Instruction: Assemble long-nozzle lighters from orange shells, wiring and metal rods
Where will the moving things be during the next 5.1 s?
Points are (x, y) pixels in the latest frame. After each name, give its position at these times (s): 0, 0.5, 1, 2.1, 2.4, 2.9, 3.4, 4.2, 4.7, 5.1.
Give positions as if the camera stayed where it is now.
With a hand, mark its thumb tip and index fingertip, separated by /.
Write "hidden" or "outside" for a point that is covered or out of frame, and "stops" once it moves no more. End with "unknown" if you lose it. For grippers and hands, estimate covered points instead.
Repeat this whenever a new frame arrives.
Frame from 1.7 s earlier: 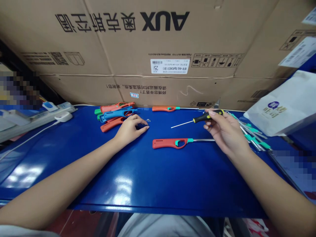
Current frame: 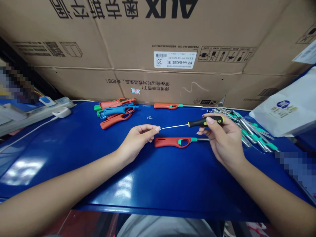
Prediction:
black and yellow screwdriver: (195, 124) (192, 126) (194, 125) (196, 128) (196, 131) (196, 134) (196, 137) (215, 126) (206, 137) (201, 139)
red-orange long-nozzle lighter: (178, 142) (178, 142) (178, 142) (178, 142) (178, 142) (178, 142) (177, 142) (191, 151) stops
small silver screw: (159, 128) (161, 131) (162, 130) (165, 139) (166, 142) (170, 153) (170, 157) (184, 154) (182, 157) (178, 159)
left hand: (162, 129)/(161, 130) (163, 131)/(161, 132) (161, 127)/(161, 128) (165, 141)/(166, 141) (166, 144)/(167, 144) (169, 154)/(172, 156) (172, 160)/(175, 148) (178, 165)/(180, 151) (182, 167)/(185, 150) (180, 167)/(184, 151)
right hand: (205, 118)/(205, 116) (201, 123)/(201, 118) (204, 121)/(204, 117) (204, 123)/(202, 119) (202, 125)/(200, 121) (201, 131)/(201, 117) (201, 133)/(200, 118) (217, 118)/(232, 96) (202, 137)/(218, 115) (196, 141)/(214, 120)

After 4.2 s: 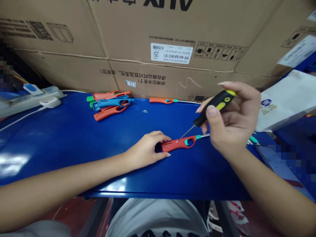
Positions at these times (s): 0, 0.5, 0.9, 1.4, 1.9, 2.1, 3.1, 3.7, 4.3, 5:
black and yellow screwdriver: (204, 116) (197, 126) (192, 128) (189, 130) (186, 132) (186, 132) (185, 130) (184, 127) (187, 125) (182, 127)
small silver screw: (177, 141) (175, 144) (171, 145) (171, 144) (169, 145) (169, 145) (169, 145) hidden hidden hidden
right hand: (207, 108)/(220, 89) (193, 126)/(208, 107) (188, 130)/(204, 110) (185, 133)/(201, 115) (182, 136)/(196, 117) (181, 136)/(195, 117) (181, 136)/(193, 116) (182, 133)/(191, 112) (182, 129)/(189, 111) (183, 133)/(185, 109)

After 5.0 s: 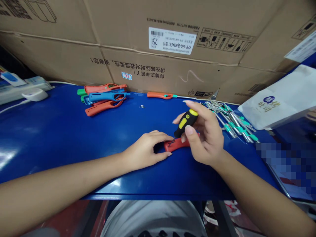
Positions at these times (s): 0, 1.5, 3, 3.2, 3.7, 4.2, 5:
black and yellow screwdriver: (184, 125) (183, 126) (184, 123) (190, 128) (185, 127) (182, 128) (189, 127)
right hand: (184, 131)/(188, 104) (190, 128)/(183, 104) (191, 123)/(183, 102) (182, 130)/(181, 112) (186, 130)/(182, 107) (185, 131)/(178, 112) (186, 127)/(186, 108)

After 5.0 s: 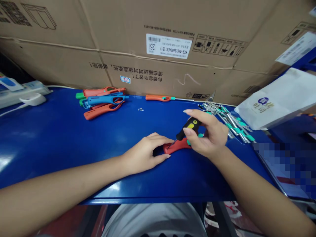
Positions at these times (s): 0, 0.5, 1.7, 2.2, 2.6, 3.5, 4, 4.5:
black and yellow screwdriver: (187, 130) (180, 133) (179, 131) stops
right hand: (183, 129)/(183, 111) (188, 138)/(178, 119) (187, 130)/(175, 113) (180, 136)/(175, 119) (183, 134)/(175, 117) (179, 138)/(173, 117) (178, 137)/(177, 115) (182, 136)/(172, 117)

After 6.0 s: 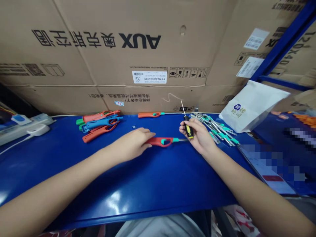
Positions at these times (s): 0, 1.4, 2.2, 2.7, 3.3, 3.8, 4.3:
black and yellow screwdriver: (187, 124) (180, 127) (178, 128) (177, 128) (177, 128) (177, 127) (190, 125)
red-orange long-nozzle lighter: (163, 142) hidden (154, 116) (153, 116) (153, 115) (153, 115) (152, 117)
right hand: (184, 121)/(191, 122) (174, 127)/(176, 127) (174, 127)/(176, 127) (173, 128)/(176, 128) (173, 128)/(175, 127) (174, 128)/(176, 127) (188, 129)/(188, 126)

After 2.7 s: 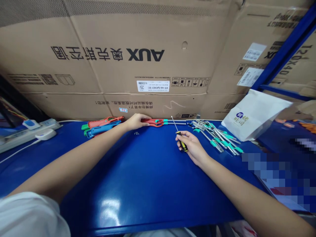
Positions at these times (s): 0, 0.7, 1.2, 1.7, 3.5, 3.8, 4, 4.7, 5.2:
black and yellow screwdriver: (180, 136) (180, 136) (179, 136) (193, 133) (201, 139) stops
orange lighter shell half: (100, 139) (100, 139) (100, 139) (100, 139) (104, 142) (108, 139) (114, 136) (153, 159) (155, 156)
orange slotted lighter shell half: (100, 137) (100, 137) (100, 137) (100, 137) (104, 140) (108, 137) (114, 134) (153, 156) (157, 151)
left hand: (150, 123)/(151, 119) (149, 121)/(149, 117) (148, 121)/(145, 117) (139, 127)/(138, 125) (112, 143)/(104, 146) (117, 136)/(112, 142) (122, 137)/(118, 141) (151, 163)/(156, 152) (148, 160)/(154, 147)
right hand: (176, 135)/(178, 135) (176, 135)/(178, 134) (176, 135)/(178, 135) (191, 136)/(191, 133) (175, 147)/(171, 143) (174, 148)/(170, 145) (174, 148)/(169, 145) (166, 165)/(172, 163) (173, 147)/(172, 147)

